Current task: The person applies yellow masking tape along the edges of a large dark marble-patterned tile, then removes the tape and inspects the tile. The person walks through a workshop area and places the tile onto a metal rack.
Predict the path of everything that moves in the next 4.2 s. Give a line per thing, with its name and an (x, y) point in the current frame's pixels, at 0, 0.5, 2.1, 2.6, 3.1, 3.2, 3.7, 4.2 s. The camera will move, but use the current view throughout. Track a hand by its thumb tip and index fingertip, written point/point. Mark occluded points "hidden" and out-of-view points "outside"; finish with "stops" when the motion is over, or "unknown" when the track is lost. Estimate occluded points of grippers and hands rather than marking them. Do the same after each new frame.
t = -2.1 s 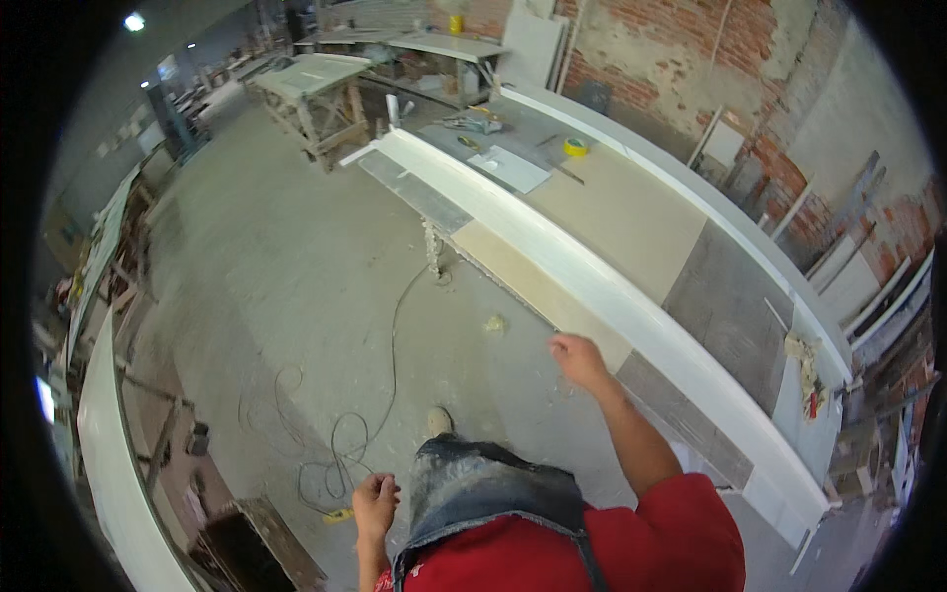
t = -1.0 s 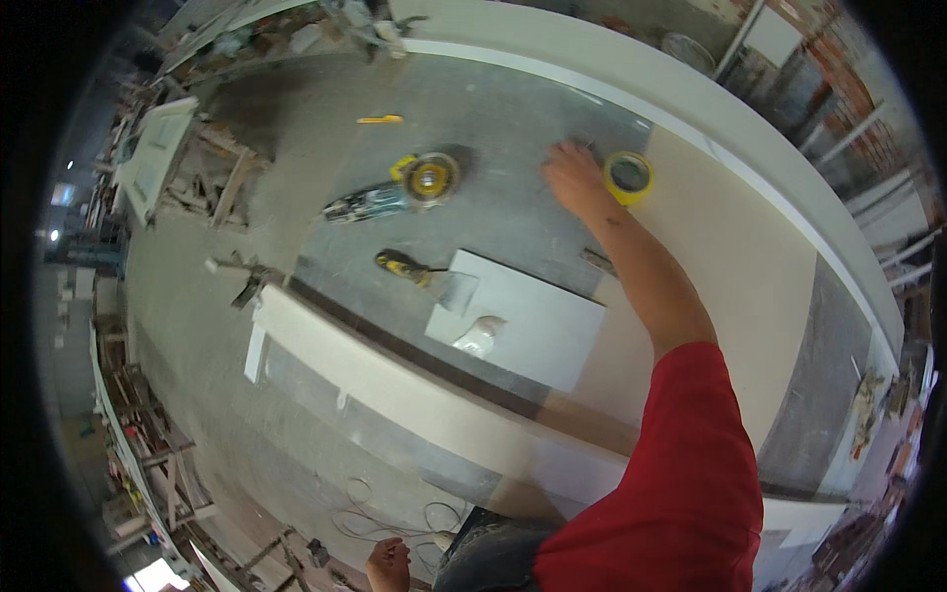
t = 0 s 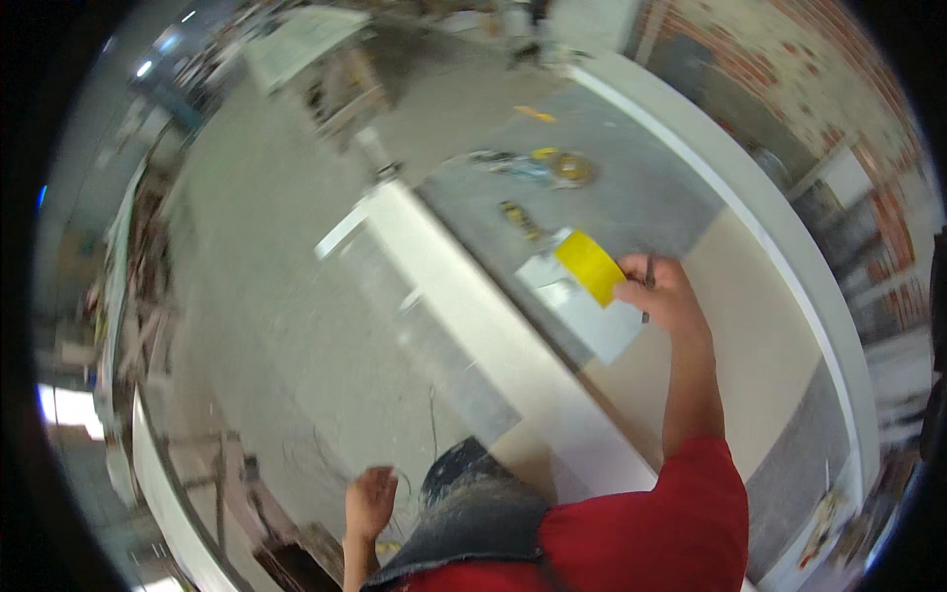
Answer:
yellow tape roll: (590, 268) outside outside outside outside outside outside outside
thin metal knife: (648, 284) outside hidden outside outside outside outside outside
left hand: (393, 479)/(387, 470) outside outside unknown
right hand: (614, 288)/(611, 280) outside outside outside outside outside outside outside

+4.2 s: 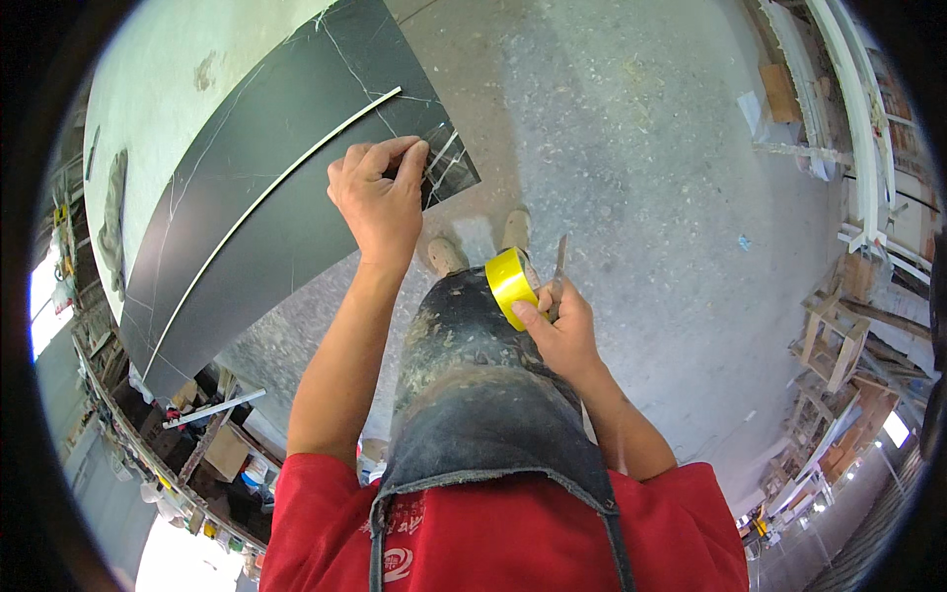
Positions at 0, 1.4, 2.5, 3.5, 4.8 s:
yellow tape roll: (512, 289) (500, 283) (510, 273) (517, 267) (351, 328)
thin metal knife: (558, 277) (541, 273) (554, 203) (515, 188) (370, 282)
left hand: (420, 149)/(416, 145) (481, 96)/(475, 54) (476, 223)/(492, 226) (483, 218)/(497, 222) (296, 307)/(302, 293)
right hand: (518, 306)/(543, 306) (508, 301)/(528, 300) (560, 222)/(563, 219) (542, 189)/(541, 176) (375, 333)/(397, 316)

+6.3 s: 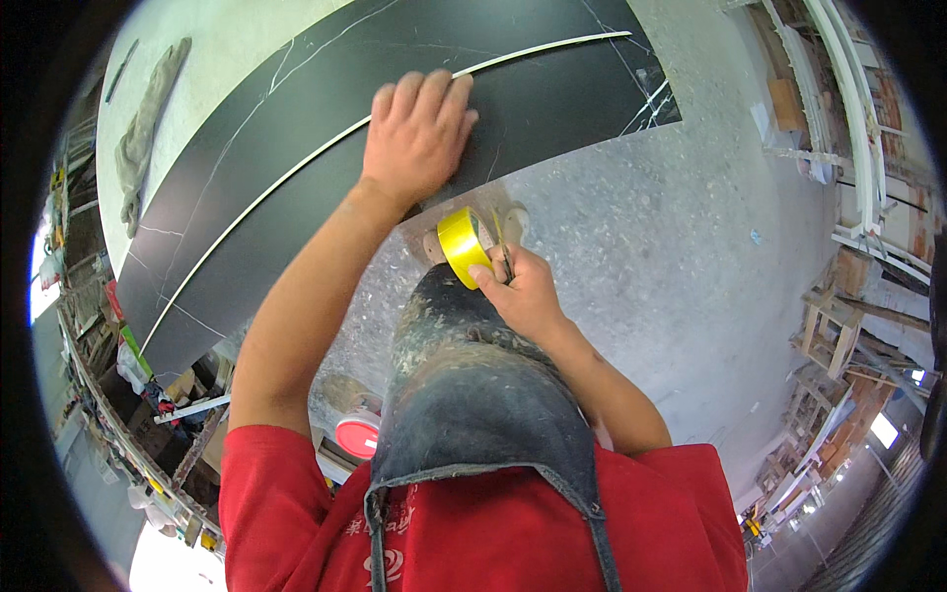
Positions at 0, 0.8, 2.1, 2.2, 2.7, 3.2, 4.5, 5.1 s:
yellow tape roll: (466, 247) (470, 237) (488, 251) (488, 250) (490, 251) (490, 272) (286, 365) (296, 353)
thin metal knife: (503, 247) (528, 217) (509, 195) (508, 194) (498, 194) (578, 189) (307, 367) (314, 359)
left hand: (472, 119)/(473, 79) (462, 234)/(443, 218) (466, 223)/(474, 219) (467, 224)/(475, 219) (467, 226)/(475, 220) (470, 248)/(474, 246) (241, 312)/(244, 306) (247, 287)/(227, 266)
right hand: (477, 271)/(499, 273) (504, 256)/(531, 253) (526, 203)/(542, 191) (527, 202)/(542, 190) (513, 202)/(530, 191) (572, 203)/(594, 194) (288, 379)/(312, 381) (297, 370)/(319, 372)

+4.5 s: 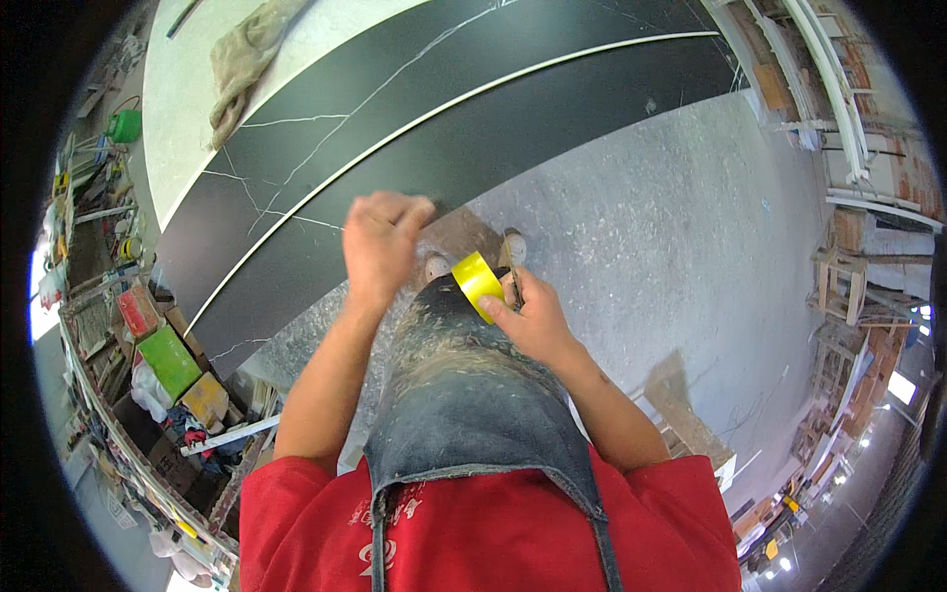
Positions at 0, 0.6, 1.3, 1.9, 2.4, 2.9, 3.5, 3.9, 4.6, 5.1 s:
yellow tape roll: (479, 286) (484, 275) (483, 274) (484, 269) (492, 268) (494, 267) (495, 267) (459, 300) (287, 378) (276, 401)
thin metal knife: (515, 280) (512, 277) (513, 270) (529, 254) (508, 210) (509, 202) (509, 200) (529, 223) (305, 362) (291, 394)
left hand: (429, 214)/(426, 212) (429, 192)/(410, 161) (488, 174)/(485, 136) (468, 246)/(473, 238) (468, 240)/(478, 239) (469, 239)/(479, 239) (471, 240)/(479, 238) (439, 289)/(443, 279) (258, 360)/(262, 355) (225, 350)/(223, 341)
right hand: (485, 301)/(514, 301) (488, 293)/(513, 295) (488, 291)/(513, 291) (513, 277)/(530, 267) (524, 217)/(526, 206) (524, 209)/(529, 198) (524, 205)/(534, 196) (517, 266)/(543, 252) (300, 398)/(321, 383) (281, 416)/(299, 414)

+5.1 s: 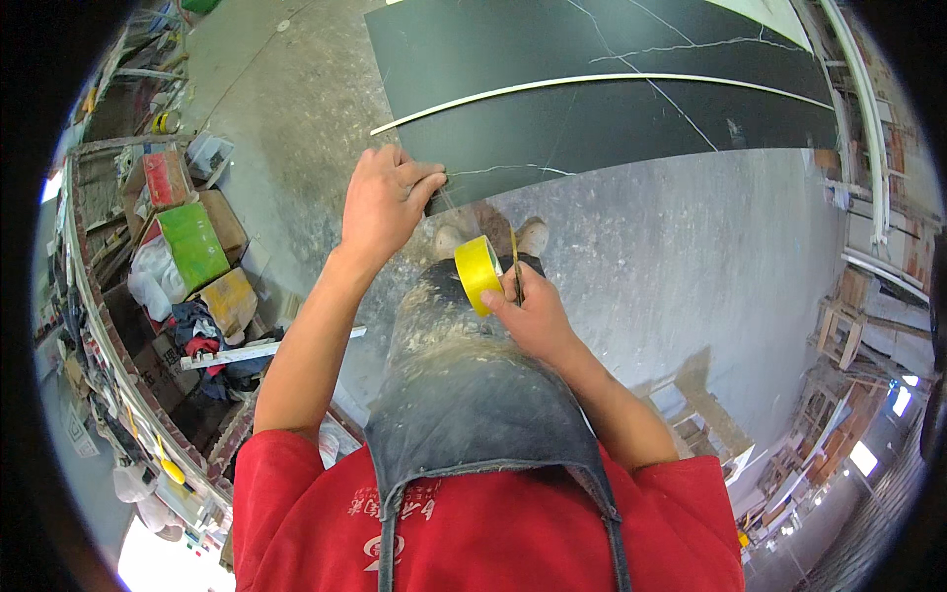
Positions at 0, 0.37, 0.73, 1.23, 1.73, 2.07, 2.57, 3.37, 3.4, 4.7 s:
yellow tape roll: (479, 275) (473, 277) (474, 274) (472, 266) (479, 270) (482, 270) (482, 270) (484, 289) (487, 290) (623, 237)
thin metal knife: (516, 268) (506, 270) (506, 269) (506, 262) (522, 241) (513, 220) (512, 215) (620, 249) (620, 253) (642, 244)
left hand: (435, 182)/(434, 170) (427, 178)/(413, 130) (491, 136)/(497, 91) (453, 248)/(442, 226) (466, 242)/(475, 238) (467, 240)/(476, 242) (467, 241)/(477, 242) (471, 257)/(476, 259) (479, 258)/(483, 258) (611, 120)/(614, 74)
right hand: (487, 296)/(512, 298) (480, 297)/(503, 298) (480, 294)/(503, 297) (481, 293)/(503, 291) (523, 257)/(540, 246) (526, 230)/(539, 224) (528, 224)/(534, 211) (606, 256)/(623, 255) (602, 261)/(620, 261) (626, 255)/(641, 258)

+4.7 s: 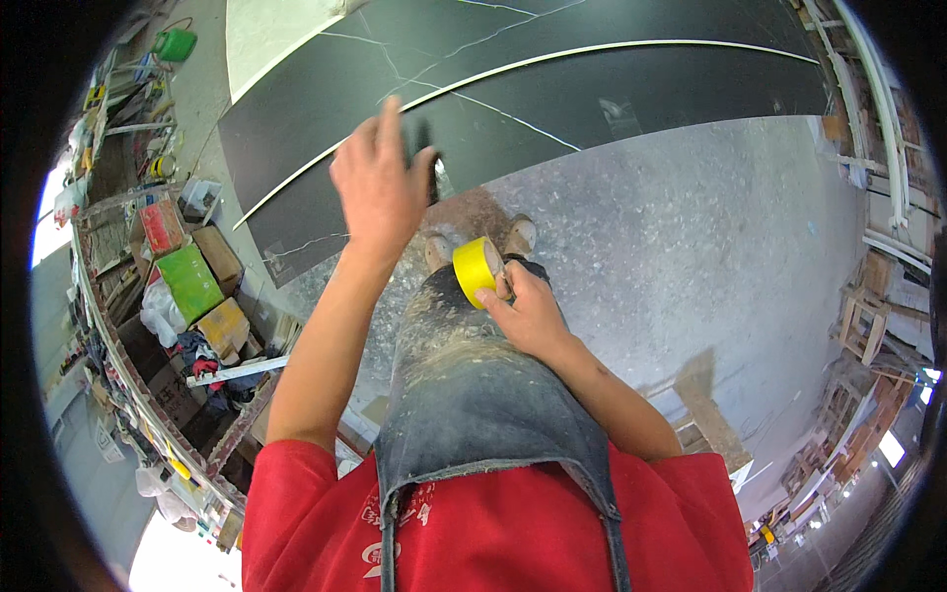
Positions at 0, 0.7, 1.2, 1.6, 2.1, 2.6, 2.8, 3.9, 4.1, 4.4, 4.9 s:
yellow tape roll: (479, 272) (478, 271) (484, 270) (486, 267) (488, 266) (488, 264) (489, 264) (455, 310) (419, 323) (375, 320) (337, 185)
thin metal knife: (506, 277) (506, 262) (505, 220) (508, 198) (506, 192) (506, 192) (504, 193) (554, 67) (507, 24) outside outside
left hand: (428, 151)/(405, 102) (450, 244)/(429, 223) (456, 222)/(469, 220) (459, 221)/(472, 218) (460, 221)/(472, 218) (460, 220)/(475, 217) (461, 221)/(475, 218) (441, 287)/(447, 283) (404, 312)/(405, 299) (362, 324)/(352, 310) (273, 213)/(286, 192)
right hand: (482, 293)/(508, 293) (491, 295)/(515, 289) (518, 231)/(534, 221) (525, 208)/(539, 200) (524, 199)/(535, 188) (524, 198)/(538, 189) (525, 198)/(539, 190) (577, 82)/(583, 70) (540, 26)/(534, 3) (428, 315)/(397, 276) (351, 252)/(343, 228)

